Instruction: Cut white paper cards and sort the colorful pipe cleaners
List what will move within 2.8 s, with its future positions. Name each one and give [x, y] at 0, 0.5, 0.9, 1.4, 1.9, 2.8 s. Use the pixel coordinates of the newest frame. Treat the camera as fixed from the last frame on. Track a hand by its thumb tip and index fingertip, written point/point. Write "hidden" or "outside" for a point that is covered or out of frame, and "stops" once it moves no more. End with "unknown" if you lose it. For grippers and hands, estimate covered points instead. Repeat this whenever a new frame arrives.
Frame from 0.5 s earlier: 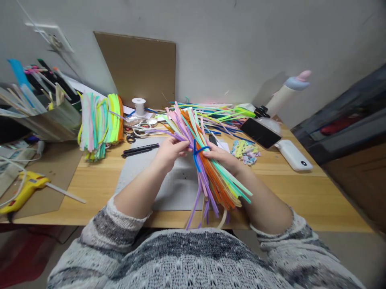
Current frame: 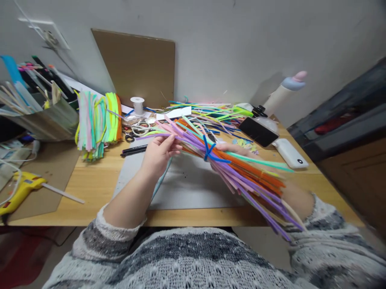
multicolored pipe cleaner bundle with blue tie: [210, 154] [208, 177] [204, 181] [202, 181] [201, 185] [220, 155]
purple pipe cleaner pair: [202, 153] [181, 165] [181, 174] [181, 178] [192, 174] [100, 113]
left hand: [177, 135]/[177, 138] [184, 164]/[186, 158] [182, 171]/[188, 171] [186, 173]/[186, 174] [192, 177]/[192, 180] [87, 115]/[91, 115]

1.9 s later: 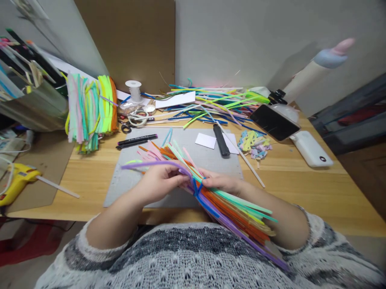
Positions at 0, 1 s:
multicolored pipe cleaner bundle with blue tie: [200, 188] [225, 152]
purple pipe cleaner pair: [190, 175] [81, 101]
left hand: [191, 179]/[191, 182] [64, 103]/[68, 103]
right hand: [203, 184]/[185, 175] [227, 145]/[214, 154]

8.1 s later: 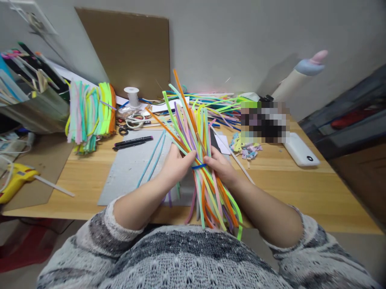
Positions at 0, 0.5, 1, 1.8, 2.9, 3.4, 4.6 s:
multicolored pipe cleaner bundle with blue tie: [200, 165] [204, 165] [205, 167] [208, 169] [206, 172] [206, 171] [209, 173]
left hand: [198, 150]/[193, 140] [199, 148]/[196, 142] [201, 146]/[200, 142] [195, 154]/[203, 148] [205, 146]/[196, 148] [192, 135]/[191, 124] [190, 130]/[187, 128]
right hand: [204, 156]/[198, 146] [209, 155]/[203, 141] [209, 154]/[203, 142] [208, 156]/[204, 146] [205, 162]/[202, 147] [205, 162]/[201, 146] [205, 165]/[198, 150]

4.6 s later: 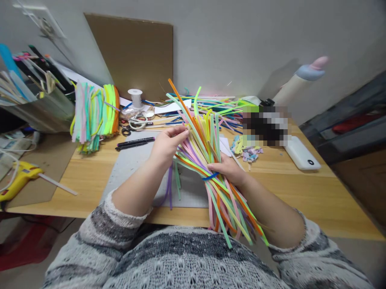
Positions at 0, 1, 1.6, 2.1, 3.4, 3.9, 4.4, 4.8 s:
multicolored pipe cleaner bundle with blue tie: [210, 174] [210, 174] [211, 174] [210, 173] [220, 174] [237, 147] [227, 156] [219, 163]
pale peach pipe cleaner pair: hidden hidden [200, 161] [200, 163] hidden [166, 158] [193, 167] [188, 185]
left hand: [192, 132]/[189, 130] [191, 135]/[187, 128] [187, 135]/[185, 135] [184, 140]/[183, 139] unknown
right hand: [206, 167]/[200, 152] [206, 167]/[198, 157] [207, 165]/[198, 154] [205, 166]/[198, 153] [216, 166]/[202, 161] [224, 138]/[216, 137] unknown

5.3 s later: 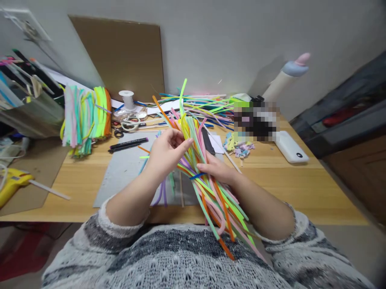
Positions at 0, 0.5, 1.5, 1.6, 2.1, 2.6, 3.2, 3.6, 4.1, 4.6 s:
multicolored pipe cleaner bundle with blue tie: [199, 173] [201, 171] [201, 173] [203, 172] [203, 171] [202, 172] [202, 172] [207, 172] [199, 172] [198, 175]
pale yellow pipe cleaner: hidden [193, 160] [193, 161] [194, 161] [195, 160] [196, 162] [95, 109] [145, 165] [178, 150] [175, 143]
left hand: [192, 140]/[184, 141] [186, 142]/[182, 142] [186, 144]/[178, 135] [186, 144]/[176, 137] [187, 144]/[186, 140] [191, 146]/[185, 150] [48, 106]/[53, 101] [148, 116]/[149, 119] [189, 148]/[194, 144] [191, 138]/[189, 136]
right hand: [196, 166]/[188, 145] [202, 164]/[190, 147] [203, 166]/[190, 151] [204, 165]/[191, 151] [204, 163]/[192, 150] [203, 164]/[190, 152] [203, 166]/[191, 151] [207, 162]/[193, 159] [196, 162]/[189, 145] [193, 166]/[188, 146]

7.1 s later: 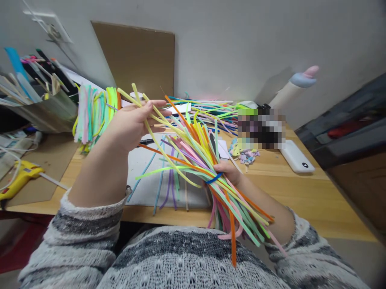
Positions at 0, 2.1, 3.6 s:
multicolored pipe cleaner bundle with blue tie: [213, 177] [224, 165] [200, 212]
pale yellow pipe cleaner: [160, 149] [214, 178] [214, 178]
pale yellow pipe cleaner: [175, 131] [216, 179] [216, 179]
left hand: [152, 103]/[166, 106] [156, 105]/[166, 103] [143, 180]/[149, 180]
right hand: [214, 169]/[201, 165] [219, 154]/[210, 153] [188, 206]/[171, 181]

